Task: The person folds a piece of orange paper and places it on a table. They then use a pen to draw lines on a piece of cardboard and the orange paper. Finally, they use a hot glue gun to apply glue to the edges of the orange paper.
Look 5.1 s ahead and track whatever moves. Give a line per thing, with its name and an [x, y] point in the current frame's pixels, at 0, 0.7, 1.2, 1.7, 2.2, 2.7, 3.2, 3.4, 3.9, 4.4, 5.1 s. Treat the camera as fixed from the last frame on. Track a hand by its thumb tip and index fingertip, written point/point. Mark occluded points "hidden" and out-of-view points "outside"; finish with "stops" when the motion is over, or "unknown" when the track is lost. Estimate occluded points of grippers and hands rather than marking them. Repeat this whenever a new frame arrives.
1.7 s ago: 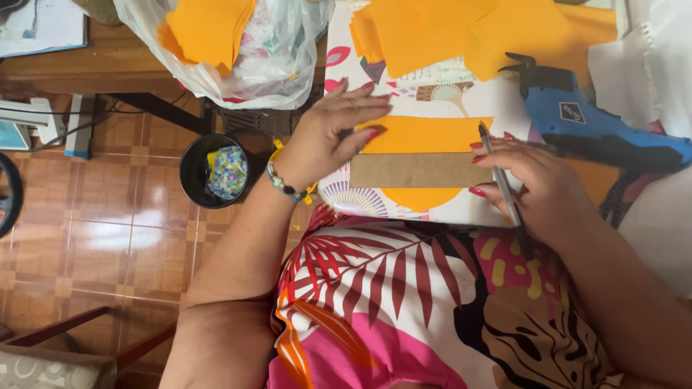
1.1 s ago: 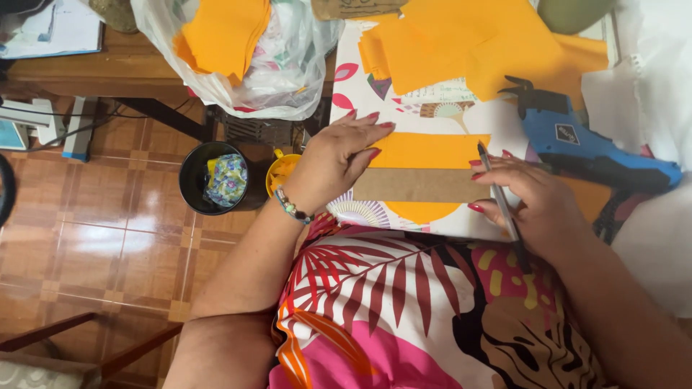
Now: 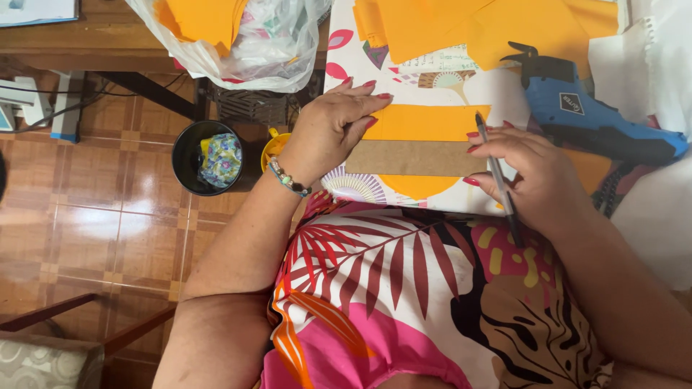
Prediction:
clear ballpoint pen with black cap: [498, 179] [500, 179] [499, 180] [464, 184] [465, 180] [527, 173] [496, 170] [497, 172] [495, 171] [458, 176] [497, 182]
left hand: [371, 118]/[389, 101] [401, 154]/[418, 142] [400, 151]/[417, 141] [405, 152]/[417, 142] [399, 166]/[418, 138] [386, 172]/[421, 136] [396, 170]/[420, 134] [395, 165]/[420, 136] [396, 162]/[420, 134] [396, 153]/[419, 136] [396, 156]/[421, 135]
right hand: [468, 184]/[474, 151] [470, 184]/[477, 151] [470, 186]/[476, 151] [428, 185]/[420, 174] [432, 182]/[426, 171] [506, 160]/[480, 134] [466, 182]/[470, 150] [466, 180]/[470, 151] [464, 182]/[470, 150] [425, 180]/[419, 173] [468, 179]/[463, 187]

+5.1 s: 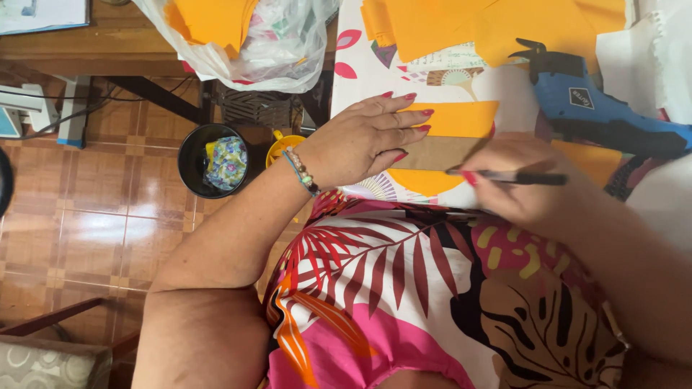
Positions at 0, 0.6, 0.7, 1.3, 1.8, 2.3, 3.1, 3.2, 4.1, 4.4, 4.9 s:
clear ballpoint pen with black cap: [506, 176] [551, 149] [572, 87] [566, 44] stops
brown cardboard strip: [427, 152] [438, 156] [443, 155] [433, 83] [404, 44] stops
half-round orange paper piece: [438, 128] [438, 128] [438, 128] [438, 128] [442, 151] [421, 161] [418, 133] [415, 133] [409, 128] stops
blue and black electric cutter: [598, 108] [598, 108] [598, 108] [583, 108] [583, 106] [646, 118] [550, 191] [547, 192] [537, 179] stops
left hand: [403, 154]/[427, 133] [419, 176]/[428, 127] [423, 179]/[423, 132] [410, 94]/[403, 82] [433, 140]/[457, 139] [414, 140]/[435, 128] [431, 179]/[433, 144] stops
right hand: [475, 175]/[470, 183] [541, 133]/[524, 116] [578, 102]/[588, 113] [581, 139]/[594, 129] [575, 144]/[597, 82] [607, 161]/[607, 131] [562, 235]/[569, 205] [564, 236]/[579, 214] [560, 226]/[577, 210] [563, 230]/[579, 211] [565, 229]/[582, 214]

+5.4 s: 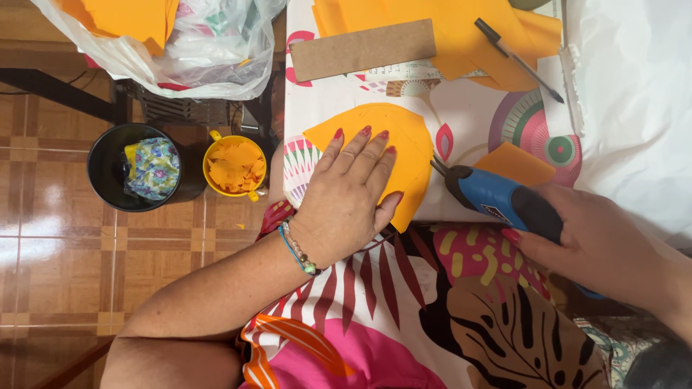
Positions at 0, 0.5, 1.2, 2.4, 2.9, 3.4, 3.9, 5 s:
half-round orange paper piece: [389, 149] [388, 152] [386, 153] [379, 143] [380, 141] [375, 137] [373, 138] [386, 142]
blue and black electric cutter: [510, 204] [500, 203] [496, 199] [487, 192] [478, 184] [469, 169] [454, 152] [462, 119]
left hand: [399, 195]/[393, 151] [401, 200]/[379, 139] [400, 201]/[378, 139] [387, 194]/[417, 172] [386, 194]/[416, 168] [383, 195]/[412, 170] [391, 197]/[418, 172] [395, 195]/[422, 167]
right hand: [517, 239]/[529, 222] [505, 237]/[525, 225] [501, 235]/[512, 216] [488, 225]/[484, 189] [475, 215]/[490, 195] [467, 203]/[480, 178] [447, 184]/[471, 169] [465, 126]/[444, 108]

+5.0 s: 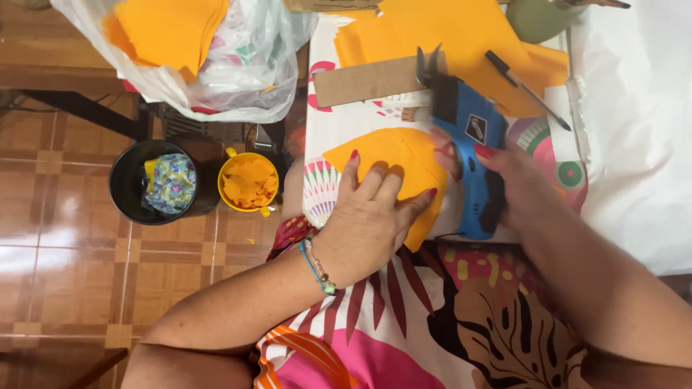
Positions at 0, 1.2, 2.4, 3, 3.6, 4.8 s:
blue and black electric cutter: [472, 146] [457, 145] [526, 235] [516, 230] [512, 225] [495, 209]
left hand: [408, 216]/[435, 190] [409, 217]/[435, 191] [417, 225]/[412, 179] [415, 224]/[417, 188] [413, 223]/[414, 187] [414, 214]/[426, 195]
right hand: [476, 152]/[455, 135] [455, 151]/[437, 130] [532, 270]/[558, 262] [520, 258]/[541, 242] [515, 254]/[535, 235] [493, 235]/[492, 206]

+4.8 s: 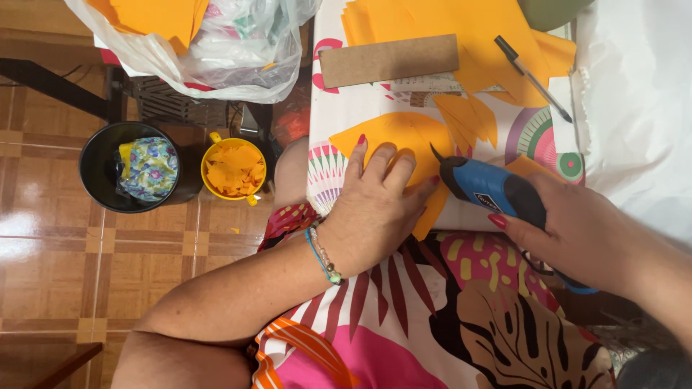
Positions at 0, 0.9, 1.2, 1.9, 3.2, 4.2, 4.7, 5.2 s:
half-round orange paper piece: [402, 149] [396, 145] [395, 144] [391, 145] [404, 137] [405, 133] [413, 134] [416, 134]
blue and black electric cutter: [503, 194] [479, 168] [468, 155] [451, 139] [513, 165] [506, 158] [513, 169] [514, 170]
left hand: [421, 199]/[435, 180] [420, 201]/[433, 183] [417, 201]/[430, 183] [421, 206]/[430, 172] [404, 178]/[421, 150] [400, 181]/[421, 155] stops
right hand: [501, 220]/[498, 192] [477, 195]/[501, 182] [468, 185]/[478, 169] [454, 150]/[434, 126] [528, 199]/[514, 155] [521, 186]/[513, 140] [523, 202]/[521, 170] [525, 202]/[517, 167]

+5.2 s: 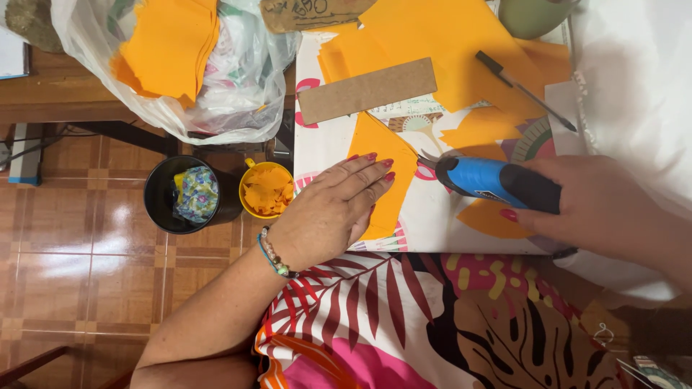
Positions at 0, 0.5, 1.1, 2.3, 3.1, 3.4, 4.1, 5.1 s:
blue and black electric cutter: [504, 184] [492, 182] [504, 185] [496, 188] [495, 187] [499, 185] [497, 190] [488, 186]
left hand: [371, 204]/[394, 177] [376, 209]/[415, 183] [376, 208]/[413, 172] [378, 208]/[420, 176] [380, 210]/[413, 175] [377, 215]/[410, 175] [378, 211]/[411, 176] [375, 211]/[416, 174]
right hand: [516, 218]/[510, 180] [507, 217]/[508, 192] [513, 218]/[517, 201] [513, 224]/[515, 207] [511, 224]/[519, 205] [515, 220]/[523, 206] [513, 227]/[512, 199] [497, 223]/[514, 209]

